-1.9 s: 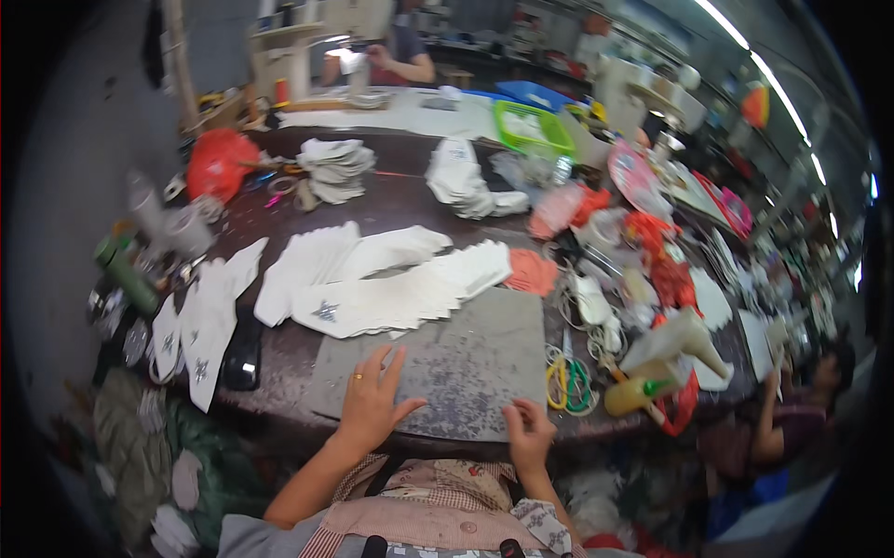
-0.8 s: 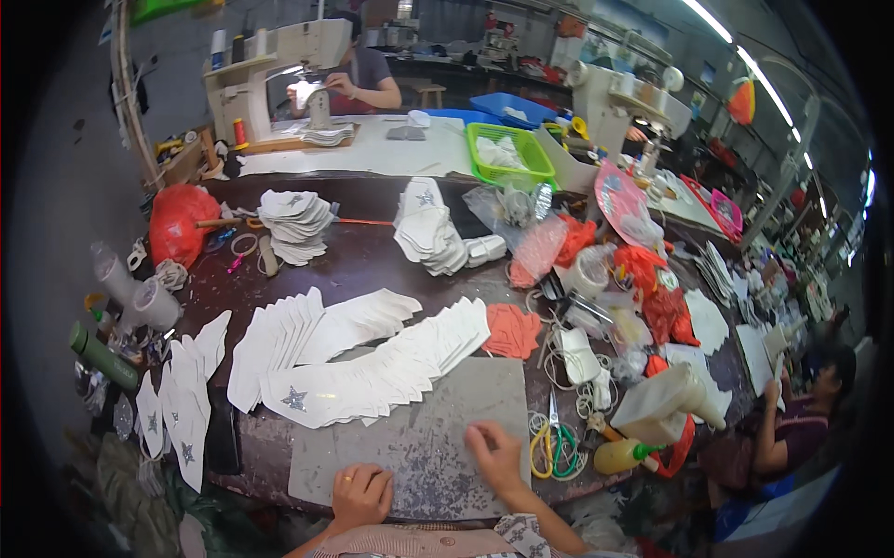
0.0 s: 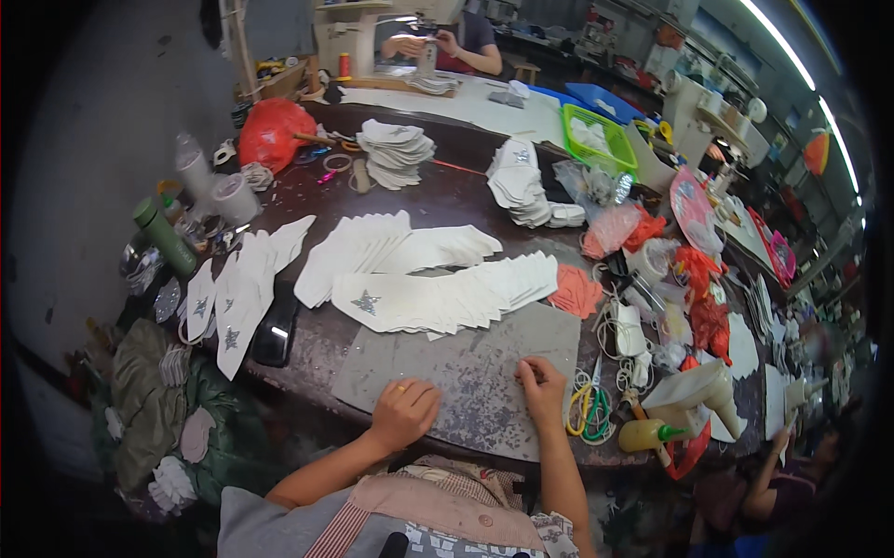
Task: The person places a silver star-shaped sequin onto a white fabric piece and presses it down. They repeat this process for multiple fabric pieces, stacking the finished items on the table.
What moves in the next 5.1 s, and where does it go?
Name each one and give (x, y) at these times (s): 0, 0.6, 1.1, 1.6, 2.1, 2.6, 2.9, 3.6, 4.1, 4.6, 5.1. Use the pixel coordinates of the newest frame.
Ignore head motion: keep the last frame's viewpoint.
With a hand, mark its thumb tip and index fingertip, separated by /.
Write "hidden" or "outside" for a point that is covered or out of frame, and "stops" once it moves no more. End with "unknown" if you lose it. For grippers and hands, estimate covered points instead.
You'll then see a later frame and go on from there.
lime green plastic basket: (599, 142) (599, 142) (595, 138) (603, 135) (669, 189) (632, 248) stops
bundle of small white-backed pieces: hidden hidden hidden hidden hidden hidden hidden (572, 217) (554, 322) (557, 271) (557, 223)
left hand: (436, 402)/(437, 395) (430, 403)/(435, 385) (414, 440)/(447, 410) (415, 428)/(447, 400) (422, 417)/(441, 392) (423, 418)/(440, 395) (428, 421)/(445, 396) (437, 378)/(443, 345) (449, 378)/(449, 354) (436, 409)/(444, 394) (457, 370)/(455, 315)
right hand: (524, 365)/(523, 364) (571, 309)/(575, 299) (589, 152)/(589, 151) (609, 143)/(609, 144) (657, 237)/(659, 234) (629, 288)/(633, 279) (601, 216)/(607, 213) (576, 243)/(586, 239) (560, 354)/(568, 341) (630, 221)/(636, 220) (559, 263)/(594, 216)

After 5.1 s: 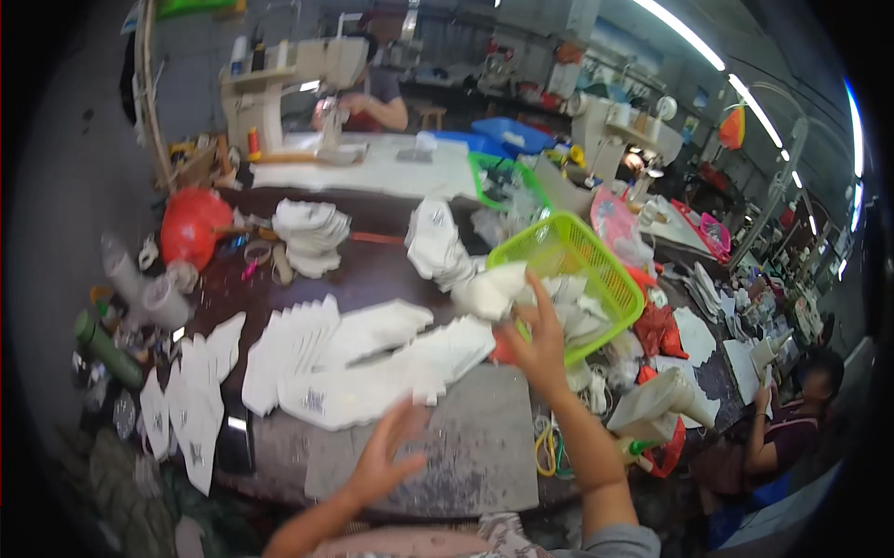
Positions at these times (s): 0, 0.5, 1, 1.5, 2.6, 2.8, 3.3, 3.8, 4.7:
bundle of small white-backed pieces: (492, 290) (445, 463) (422, 468) (388, 453) (468, 460) (471, 438) (459, 440) (472, 429) (563, 404)
thin white tie band: hidden (450, 455) (471, 479) (444, 499) hidden hidden hidden hidden hidden
left hand: (425, 456)/(410, 402) (461, 471)/(434, 455) (430, 485)/(402, 442) (409, 466)/(387, 428) (457, 484)/(434, 419) (470, 450)/(456, 411) (443, 471)/(432, 436) (468, 435)/(451, 403) (490, 487)/(492, 458)
right hand: (501, 329)/(528, 276) (469, 457)/(467, 447) (513, 476)/(511, 483) (513, 499)/(506, 507) (523, 477)/(523, 445) (483, 453)/(500, 423) (472, 462)/(471, 429) (482, 454)/(481, 423) (585, 438)/(589, 424)

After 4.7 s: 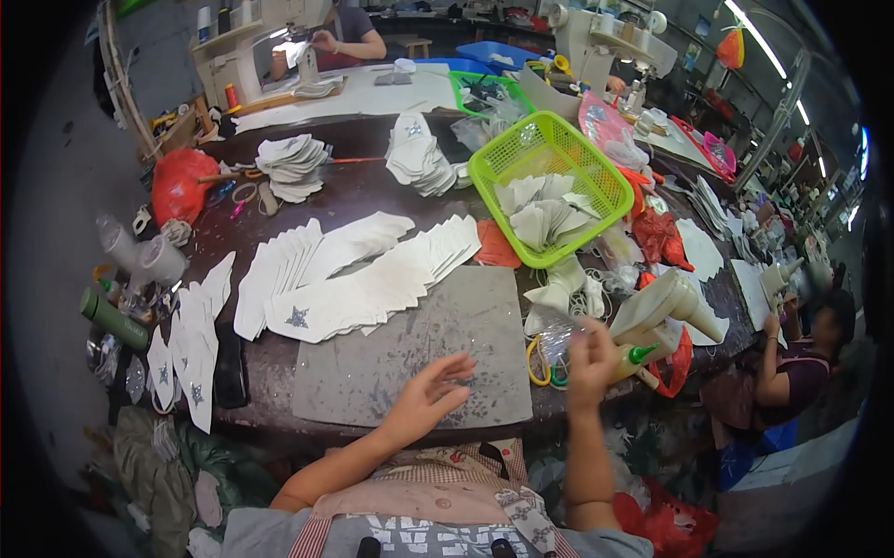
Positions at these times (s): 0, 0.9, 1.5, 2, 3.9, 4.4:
silver glitter patch: (559, 319) (437, 383) (451, 374) (480, 369) (468, 370) (479, 367)
fanned stack of white star panels: (441, 250) (441, 250) (441, 250) (441, 250) (446, 260) (389, 274)
left hand: (465, 394)/(468, 363) (420, 372)/(419, 362) (355, 337)/(352, 315) (357, 319)/(358, 302) (436, 258)/(442, 250) (353, 281)/(387, 229)
right hand: (568, 339)/(572, 323) (450, 382)/(443, 359) (472, 365)/(470, 356) (500, 350)/(492, 347) (492, 351)/(484, 349) (502, 351)/(495, 345)

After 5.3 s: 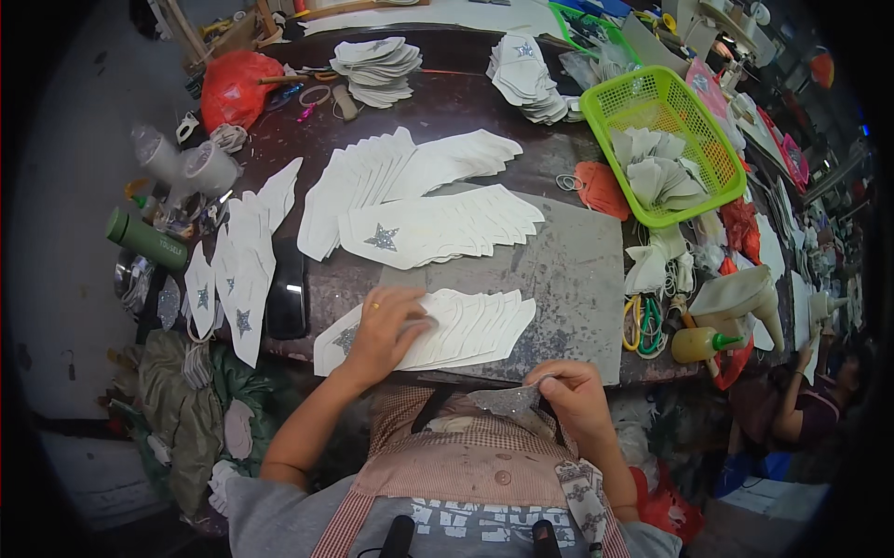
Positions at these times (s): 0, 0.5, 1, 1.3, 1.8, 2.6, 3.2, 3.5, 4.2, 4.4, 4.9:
silver glitter patch: (508, 402) (473, 413) (482, 424) (487, 430) (511, 427) (519, 424) (524, 418) (526, 421) (532, 434) (542, 428) (556, 486)
white fabric panel with silver star: (360, 336) (423, 402) (438, 412) (442, 421) (460, 312) (550, 351) (554, 349) (555, 357) (554, 363) (561, 363) hidden
left hand: (426, 328)/(420, 304) (449, 386)/(450, 364) (468, 398)/(460, 365) (473, 413)/(463, 372) (513, 393)/(535, 374) (522, 429)/(519, 418) (524, 422)/(514, 409) (521, 418)/(505, 383) (531, 414)/(533, 407) (558, 422)/(561, 410) (547, 499)/(579, 410)
right hand: (538, 387)/(528, 377) (487, 398)/(477, 365) (499, 400)/(488, 382) (504, 409)/(492, 390) (543, 415)/(534, 398) (541, 437)/(536, 430) (546, 420)/(541, 406) (542, 426)/(537, 415) (545, 438)/(537, 425) (557, 436)/(551, 422) (587, 491)/(570, 472)

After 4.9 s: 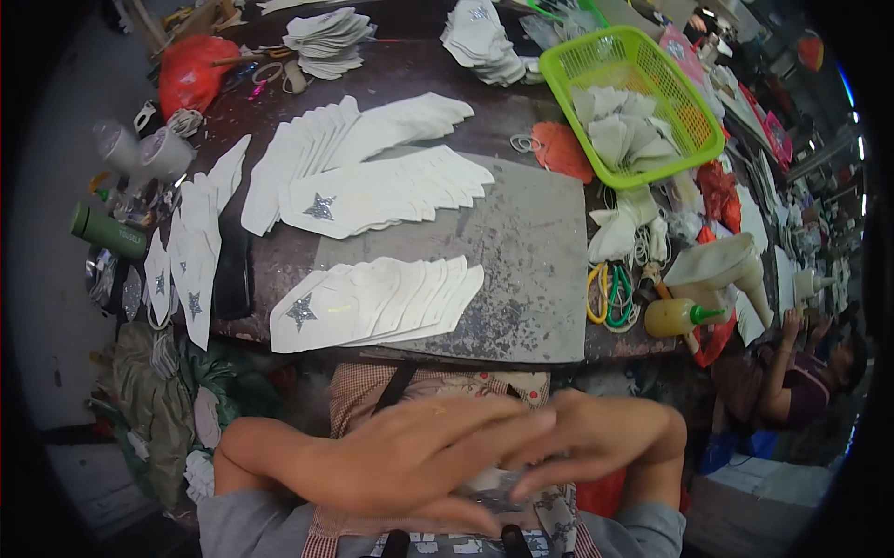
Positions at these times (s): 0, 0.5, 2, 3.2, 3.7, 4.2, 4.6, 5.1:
silver glitter patch: (492, 485) (431, 373) (488, 424) (468, 426) (480, 412) (518, 417) (517, 408) (501, 417)
fanned stack of plain white panels: (402, 123) (400, 138) (549, 236) (554, 242) stops
plain white fabric panel: hidden (376, 134) (549, 209) (436, 317) (426, 316) (493, 314) (489, 316) (483, 325)
left hand: (481, 500)/(513, 398) (425, 381)/(434, 351) (455, 432)/(459, 420) (435, 414)/(440, 399) (442, 400)/(451, 386) (473, 416)/(482, 383) (474, 420)/(484, 400) (477, 418)/(474, 371)
right hand: (533, 492)/(514, 468) (383, 134)/(387, 106) (557, 265)/(583, 243) (462, 392)/(473, 370) (516, 366)/(489, 352) (504, 432)/(513, 407) (507, 416)/(514, 402) (485, 427)/(492, 424)

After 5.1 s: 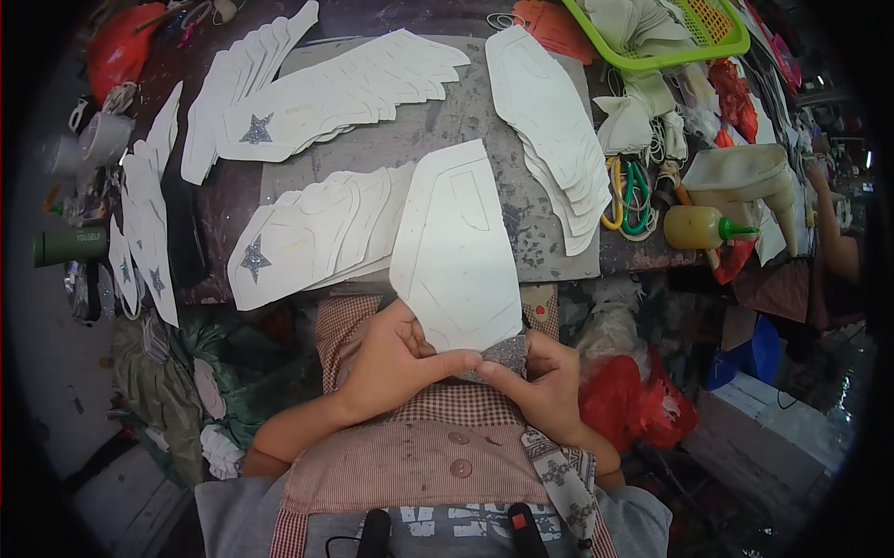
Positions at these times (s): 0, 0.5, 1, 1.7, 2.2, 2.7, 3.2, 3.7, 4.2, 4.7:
silver glitter patch: (503, 357) (481, 365) (539, 370) (691, 221) (683, 227) (675, 233) stops
silver glitter patch: hidden hidden hidden hidden hidden hidden (467, 270) (438, 292) (443, 296) (428, 318)
plain white fabric panel: (454, 251) (449, 263) (511, 244) (680, 140) (678, 152) stops
left hand: (472, 361)/(464, 299) (471, 356)/(458, 304) (526, 364)/(522, 306) (291, 266)/(264, 220) (350, 264)/(354, 241) (410, 288)/(417, 250) (443, 249)/(451, 242) (416, 283)/(425, 277) (410, 303)/(407, 259) (343, 220)/(339, 185)
right hand: (484, 368)/(493, 363) (498, 364)/(507, 353) (566, 349)/(571, 346) (629, 194)/(642, 178) (617, 153)/(642, 107) (635, 133)/(694, 92) (496, 253)/(497, 235) (475, 273)/(459, 273) (456, 301)/(451, 272) (454, 309)/(445, 287)

